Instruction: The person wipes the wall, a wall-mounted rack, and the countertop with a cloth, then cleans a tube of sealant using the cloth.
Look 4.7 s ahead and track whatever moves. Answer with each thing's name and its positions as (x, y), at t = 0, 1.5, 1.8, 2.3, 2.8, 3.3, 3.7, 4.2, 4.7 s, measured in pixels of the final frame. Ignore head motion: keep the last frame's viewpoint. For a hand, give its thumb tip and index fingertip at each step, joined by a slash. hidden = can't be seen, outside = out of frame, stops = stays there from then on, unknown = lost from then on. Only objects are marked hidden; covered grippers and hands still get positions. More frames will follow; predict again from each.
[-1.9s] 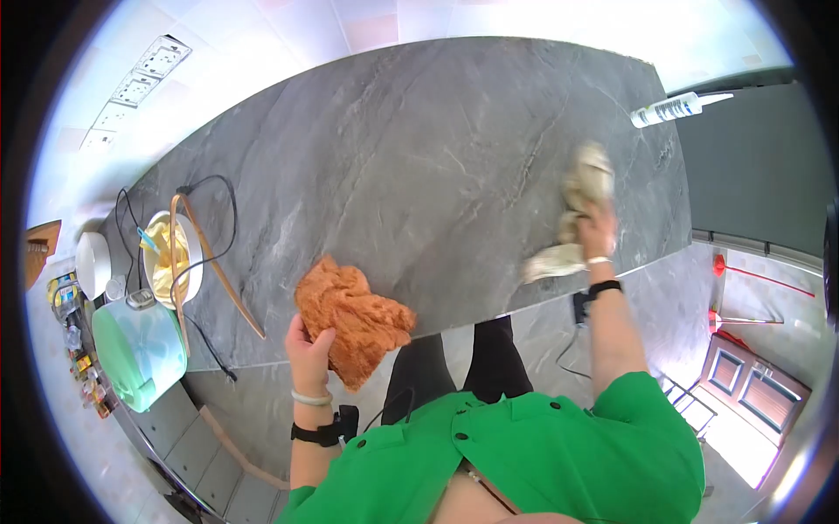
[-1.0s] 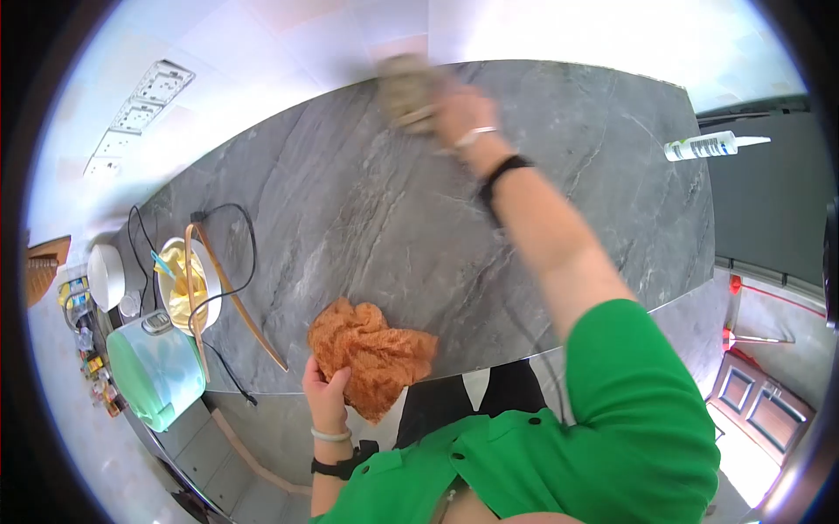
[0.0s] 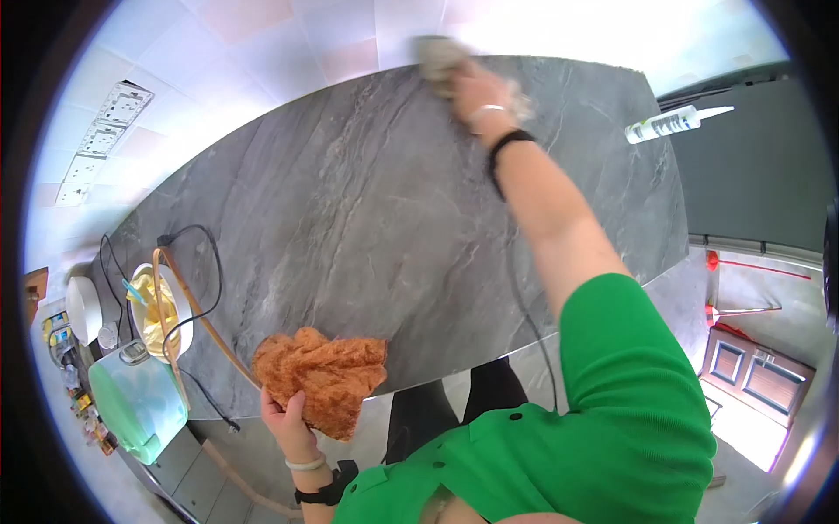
beige cloth: (452, 71) (514, 279) (617, 198) (717, 230) (547, 181) (671, 172) (516, 139) (640, 91) (638, 87)
orange cloth: (320, 376) (424, 234) (436, 213) stops
white sealant tube: (667, 124) (667, 124) (667, 124) (672, 115) (577, 237) (544, 248) (568, 263) (588, 221) (569, 221)
left hand: (299, 395)/(280, 373) (417, 219)/(368, 180) (671, 147)/(653, 92) (691, 126)/(684, 107) (616, 214)/(597, 194) (578, 232)/(555, 215) (604, 244)/(582, 231) (617, 206)/(600, 188) (601, 207)/(581, 188)
right hand: (464, 89)/(462, 78) (512, 327)/(504, 304) (621, 242)/(616, 224) (708, 226)/(710, 217) (537, 198)/(524, 191) (680, 146)/(680, 139) (525, 184)/(499, 156) (647, 99)/(646, 97) (635, 129)/(629, 102)

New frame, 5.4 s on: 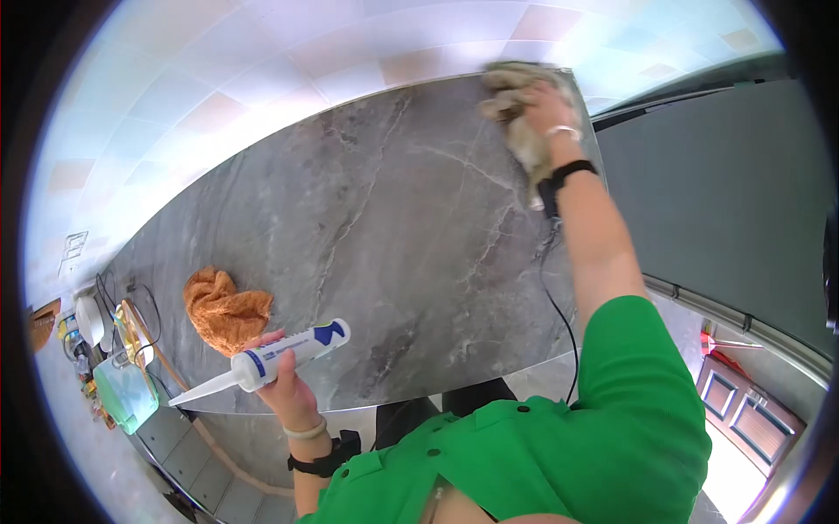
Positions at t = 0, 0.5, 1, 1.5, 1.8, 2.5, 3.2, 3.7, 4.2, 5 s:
beige cloth: (522, 115) (309, 160) (528, 174) (338, 231) (555, 106) (590, 311) (486, 200) (608, 270) (365, 340) (491, 301)
white sealant tube: (282, 356) (255, 393) (237, 409) (274, 393) (316, 363) (356, 352) (333, 362) (331, 365) (295, 358) (252, 404)
left hand: (287, 355)/(257, 341) (254, 399)/(229, 383) (237, 416)/(212, 401) (282, 404)/(247, 384) (327, 368)/(293, 348) (375, 367)/(344, 333) (346, 371)/(310, 345) (344, 380)/(319, 351) (298, 365)/(276, 342) (252, 415)/(227, 397)
right hand: (524, 102)/(515, 89) (302, 195)/(291, 177) (518, 171)/(515, 155) (352, 234)/(343, 223) (548, 93)/(557, 79) (584, 306)/(605, 284) (459, 239)/(440, 218) (608, 269)/(610, 256) (343, 352)/(334, 344) (487, 333)/(484, 314)

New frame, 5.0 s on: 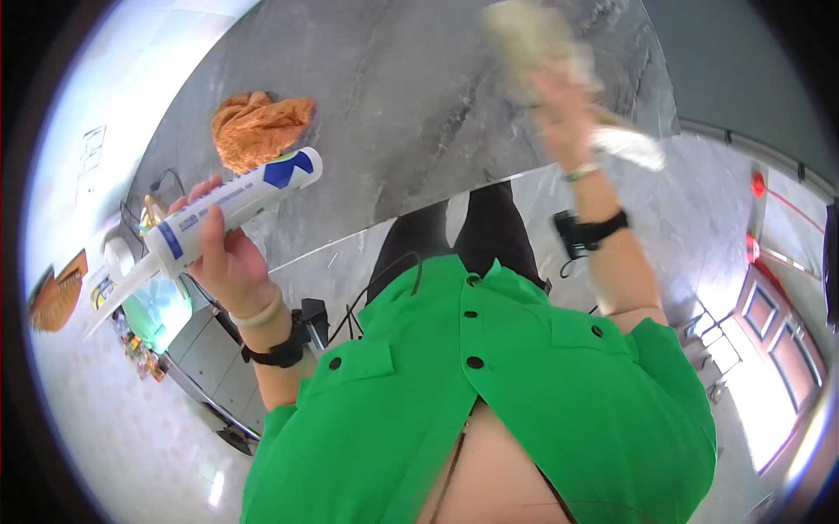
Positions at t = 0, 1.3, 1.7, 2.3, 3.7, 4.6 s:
beige cloth: (540, 63) (392, 75) (328, 105) (663, 35) outside (565, 49)
white sealant tube: (225, 210) (220, 348) (248, 319) outside outside outside
left hand: (214, 212)/(187, 195) (232, 320)/(196, 303) (250, 311)/(212, 297) outside outside outside
right hand: (541, 109)/(533, 76) (418, 115)/(387, 86) (349, 106)/(325, 90) (650, 57)/(666, 49) outside (556, 32)/(550, 28)

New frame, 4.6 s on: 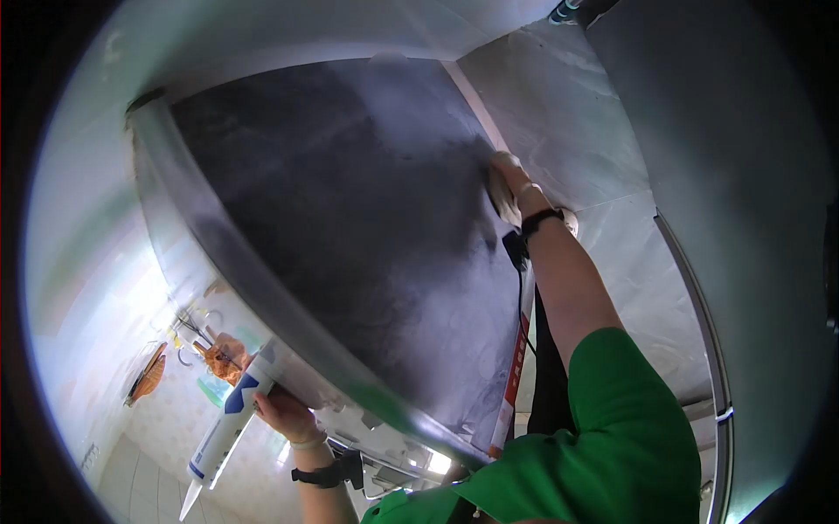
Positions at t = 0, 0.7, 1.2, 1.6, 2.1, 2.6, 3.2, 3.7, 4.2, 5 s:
beige cloth: (502, 186) (515, 175) (538, 246) (422, 352) (482, 356) (442, 444) (402, 517) (330, 448) (364, 486) (361, 501)
white sealant tube: (231, 422) (201, 472) (215, 454) (232, 427) (229, 436) (224, 441) stops
left hand: (253, 396)/(247, 366) (267, 393)/(269, 373) (265, 400)/(267, 377) (251, 398)/(250, 368) (255, 393)/(243, 378) (364, 454)/(353, 454) (384, 462)/(368, 457) (390, 458)/(380, 448) (374, 463)/(377, 452) (356, 495)/(347, 483)
right hand: (484, 162)/(482, 147) (506, 152)/(504, 158) (535, 230)/(532, 233) (475, 405)/(457, 367) (503, 408)/(510, 378) (532, 370)/(521, 348) outside (332, 447)/(314, 442) (370, 491)/(350, 489) (375, 514)/(357, 512)

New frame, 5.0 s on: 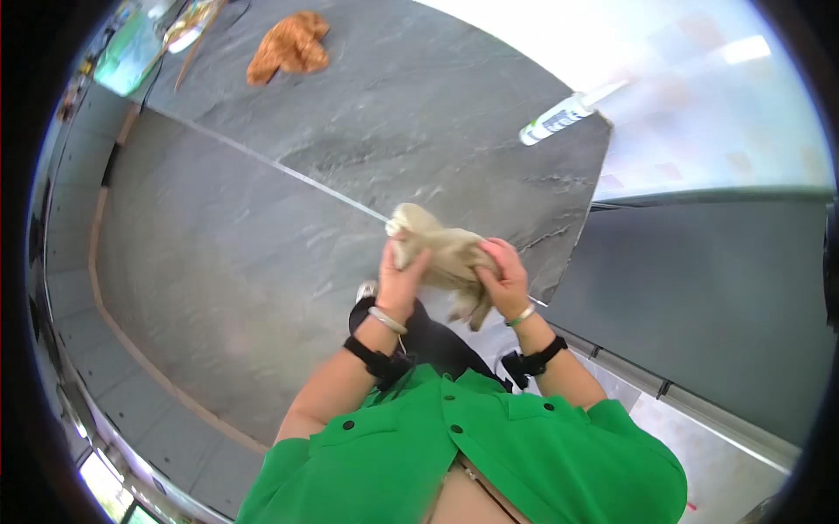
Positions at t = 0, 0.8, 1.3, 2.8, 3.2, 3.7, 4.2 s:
beige cloth: (446, 255) (540, 123) (544, 95) (564, 80) (550, 27) (539, 28) (564, 15)
white sealant tube: (560, 117) (566, 112) (564, 165) (568, 102) (549, 77) (541, 57) (556, 90)
left hand: (424, 251)/(410, 232) (542, 87)/(538, 75) (525, 69)/(537, 75) (583, 79)/(595, 62) (548, 38)/(557, 13) (552, 36)/(555, 10) (559, 14)/outside
right hand: (476, 272)/(481, 247) (554, 108)/(572, 103) (553, 159)/(563, 147) (568, 118)/(548, 74) (541, 79)/(530, 46) (520, 67)/(559, 42) (538, 129)/(516, 86)

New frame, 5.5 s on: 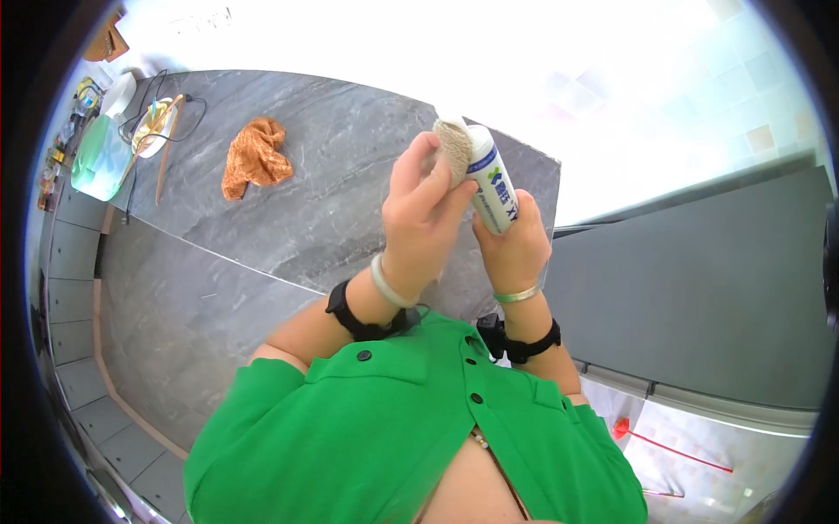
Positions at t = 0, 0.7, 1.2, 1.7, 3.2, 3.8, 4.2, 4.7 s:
beige cloth: (451, 151) (445, 190) (478, 216) (510, 259) (430, 183) (407, 165) (450, 152) (457, 210)
white sealant tube: (489, 179) (479, 240) (467, 275) (473, 291) (463, 193) (452, 182) (467, 109) (531, 109)
left hand: (468, 186)/(460, 156) (467, 232)/(473, 179) (418, 279)/(509, 220) (438, 324)/(533, 262) (435, 202)/(430, 178) (369, 133)/(420, 88) (461, 192)/(467, 147) (465, 242)/(481, 226)
right hand: (483, 215)/(512, 197) (454, 309)/(447, 280) (496, 341)/(448, 334) (517, 342)/(459, 343) (461, 232)/(488, 205) (432, 226)/(429, 203) (481, 145)/(445, 144) (564, 126)/(490, 119)

